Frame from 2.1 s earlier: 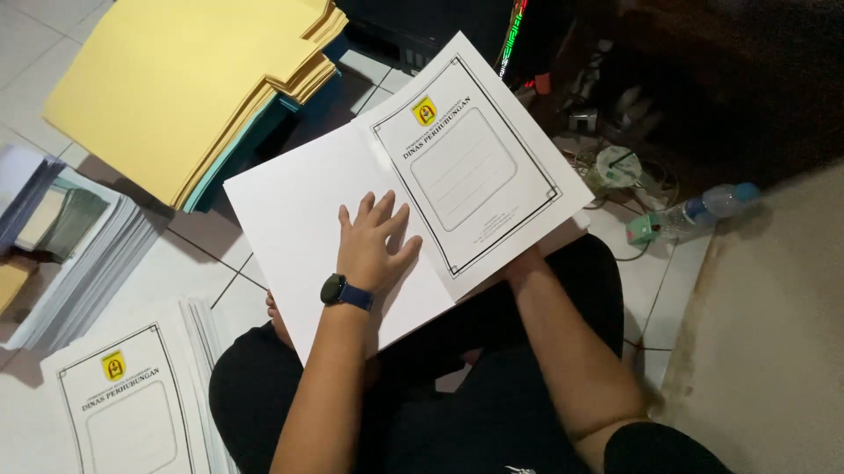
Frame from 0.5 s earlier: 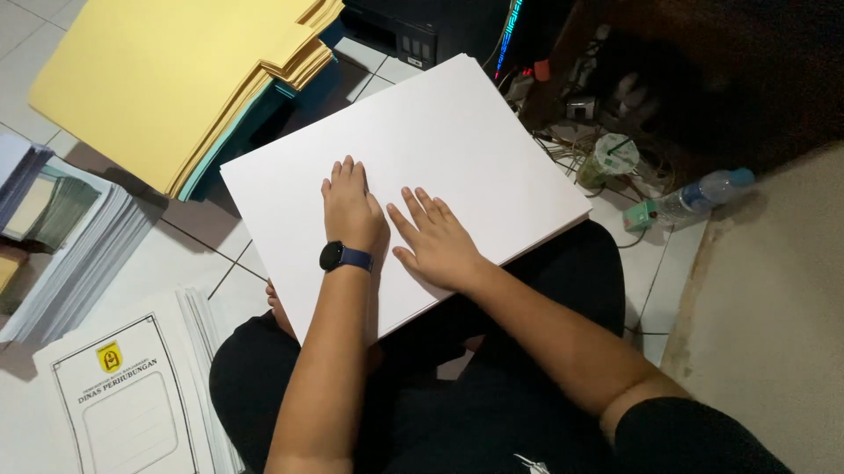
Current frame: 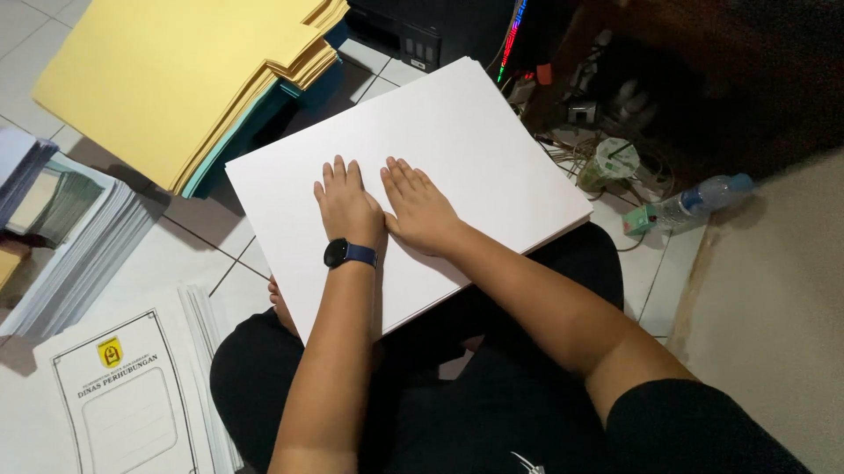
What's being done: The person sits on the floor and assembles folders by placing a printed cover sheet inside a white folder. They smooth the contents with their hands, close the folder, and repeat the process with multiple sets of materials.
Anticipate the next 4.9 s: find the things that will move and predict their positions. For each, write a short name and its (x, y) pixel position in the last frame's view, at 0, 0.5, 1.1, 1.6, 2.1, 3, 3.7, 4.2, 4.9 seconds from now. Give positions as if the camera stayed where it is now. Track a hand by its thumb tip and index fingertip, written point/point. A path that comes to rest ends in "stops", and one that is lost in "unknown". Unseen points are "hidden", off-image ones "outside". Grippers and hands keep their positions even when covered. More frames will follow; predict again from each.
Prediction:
left hand: (355, 191)/(353, 164) (349, 194)/(343, 165) (348, 191)/(344, 160) (353, 193)/(344, 162) (352, 193)/(347, 162) (349, 195)/(343, 162) (364, 186)/(348, 162) (444, 220)/(427, 191) (381, 142)/(364, 120)
right hand: (384, 214)/(383, 174) (369, 184)/(373, 147) (366, 181)/(368, 145) (362, 173)/(365, 138) (371, 179)/(368, 143) (359, 162)/(357, 130) (429, 241)/(429, 199) (471, 201)/(486, 167) (471, 197)/(487, 163)

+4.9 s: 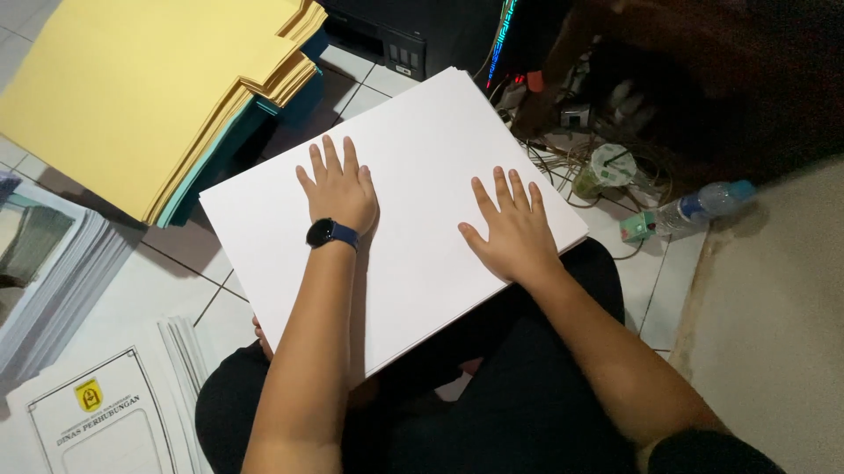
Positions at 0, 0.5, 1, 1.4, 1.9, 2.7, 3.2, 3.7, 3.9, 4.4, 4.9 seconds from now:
left hand: (364, 166)/(346, 142) (370, 225)/(357, 195) (348, 229)/(337, 201) (347, 230)/(336, 202) (367, 227)/(339, 202) (351, 147)/(336, 123) (377, 219)/(347, 193) (345, 227)/(326, 200) (345, 227)/(326, 200) (344, 225)/(326, 200) (414, 248)/(397, 218)
right hand: (461, 224)/(476, 185) (432, 287)/(429, 236) (365, 211)/(350, 177) (341, 173)/(337, 141) (468, 221)/(486, 183) (465, 215)/(482, 178) (467, 224)/(477, 186) (404, 252)/(383, 221) (365, 196)/(344, 164) (393, 142)/(390, 116) (464, 206)/(468, 172)

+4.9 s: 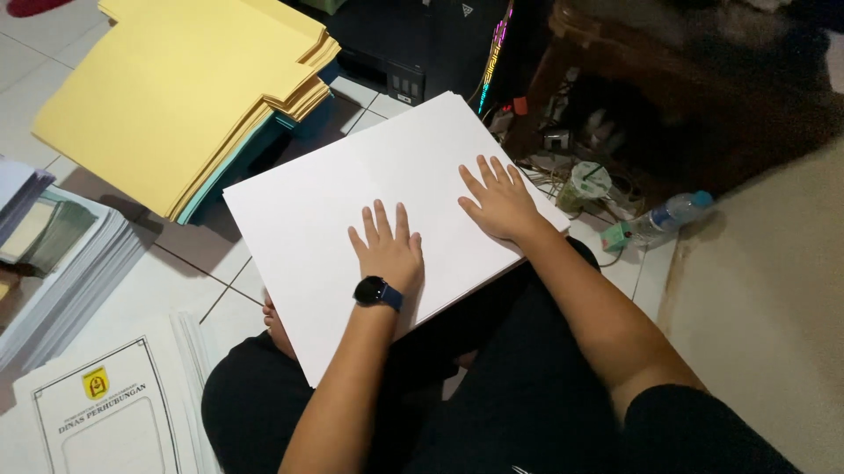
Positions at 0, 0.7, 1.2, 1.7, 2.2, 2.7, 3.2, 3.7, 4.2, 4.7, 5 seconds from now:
left hand: (414, 234)/(398, 209) (362, 151)/(349, 136) (377, 180)/(364, 160) (389, 243)/(377, 218) (385, 245)/(364, 220) (421, 250)/(384, 218) (404, 196)/(389, 170) (376, 163)/(362, 137) (408, 323)/(413, 305) (141, 459)/(107, 462) outside
right hand: (459, 198)/(462, 172) (456, 194)/(459, 168) (458, 196)/(460, 169) (413, 268)/(399, 237) (351, 169)/(344, 144) (454, 170)/(462, 142) (457, 212)/(459, 180) (462, 209)/(459, 173) (401, 286)/(395, 246) outside/(186, 442) outside

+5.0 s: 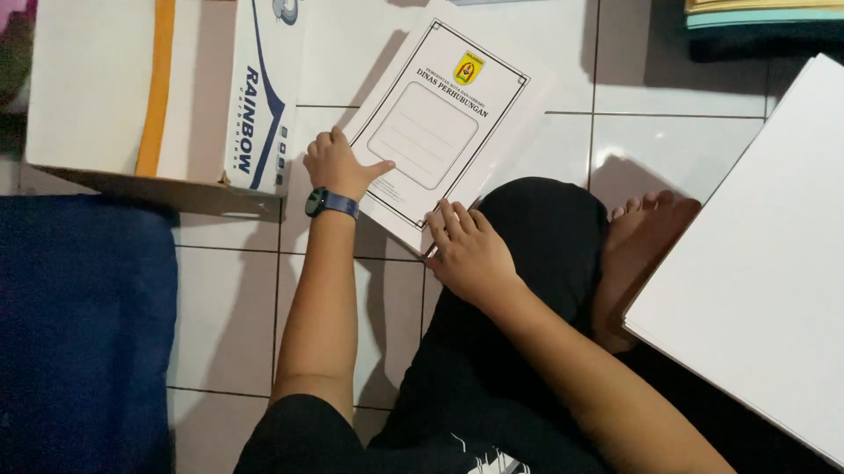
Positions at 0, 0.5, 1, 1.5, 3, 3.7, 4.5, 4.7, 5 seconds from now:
white folder with printed cover: (429, 125) (424, 126) (435, 112) outside outside outside outside outside outside
left hand: (393, 163)/(335, 132) (348, 135)/(338, 135) (340, 126)/(339, 118) (718, 292)/(680, 302) outside outside outside outside outside
right hand: (424, 264)/(428, 217) (423, 270)/(422, 217) (414, 256)/(423, 210) outside outside outside outside outside (837, 388)/outside

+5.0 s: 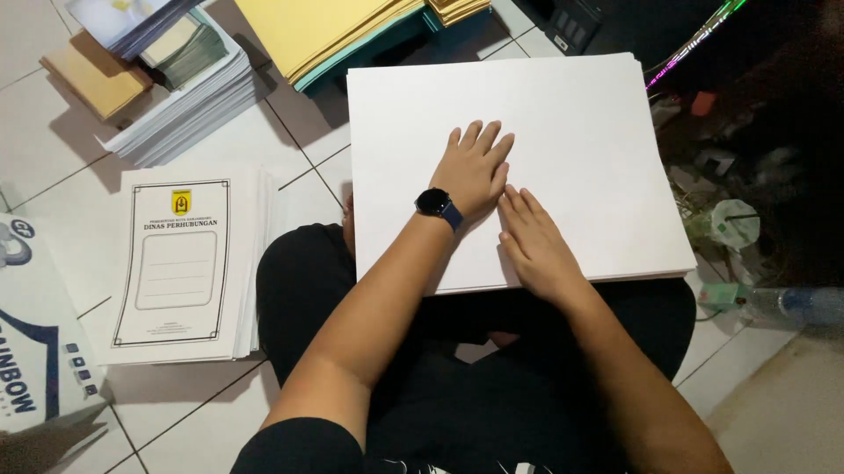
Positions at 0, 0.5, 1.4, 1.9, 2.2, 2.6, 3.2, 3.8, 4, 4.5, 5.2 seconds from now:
left hand: (506, 165)/(512, 137) (465, 162)/(477, 117) (474, 148)/(473, 121) (469, 150)/(459, 111) (511, 188)/(498, 148) (525, 217)/(519, 177) (516, 72)/(492, 54) (522, 134)/(511, 104) (484, 239)/(485, 202) (238, 267)/(223, 256) (104, 300)/(74, 306)
right hand: (500, 233)/(498, 198) (472, 95)/(482, 62) (481, 128)/(491, 91) (560, 121)/(587, 89) (607, 189)/(631, 163) (609, 185)/(628, 161) (560, 214)/(556, 184) (502, 267)/(503, 219) (502, 237)/(501, 195) (332, 236)/(345, 212) (219, 361)/(223, 322)

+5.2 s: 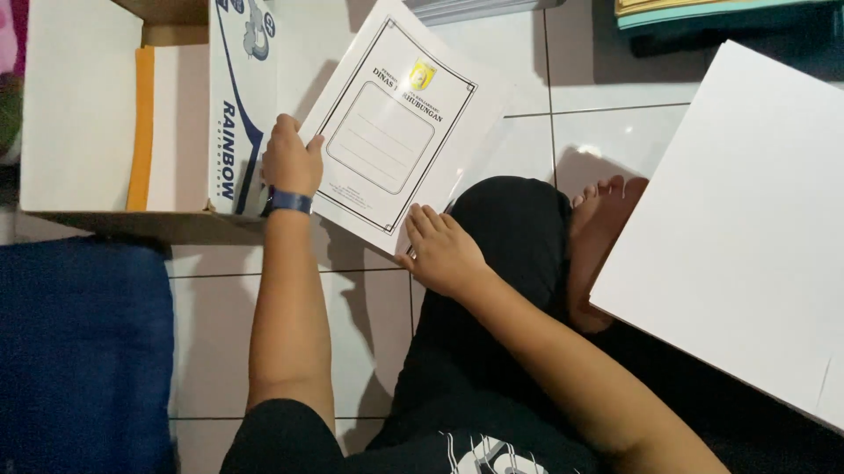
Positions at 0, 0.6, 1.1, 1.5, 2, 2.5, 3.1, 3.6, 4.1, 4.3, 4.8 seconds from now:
white folder with printed cover: (392, 125) (760, 125) outside outside outside outside (779, 250) (827, 271) stops
left hand: (321, 138)/(298, 130) (593, 231)/(595, 197) (826, 282)/outside (825, 334)/outside (809, 339)/outside (798, 337)/(839, 262) (690, 241)/(706, 233) outside (791, 229)/(840, 189) (782, 222)/(834, 182) (784, 210)/(816, 176)
right hand: (395, 257)/(407, 221) outside outside outside outside outside (810, 342)/(802, 295) (771, 339)/(800, 293) (822, 241)/outside outside (799, 279)/outside

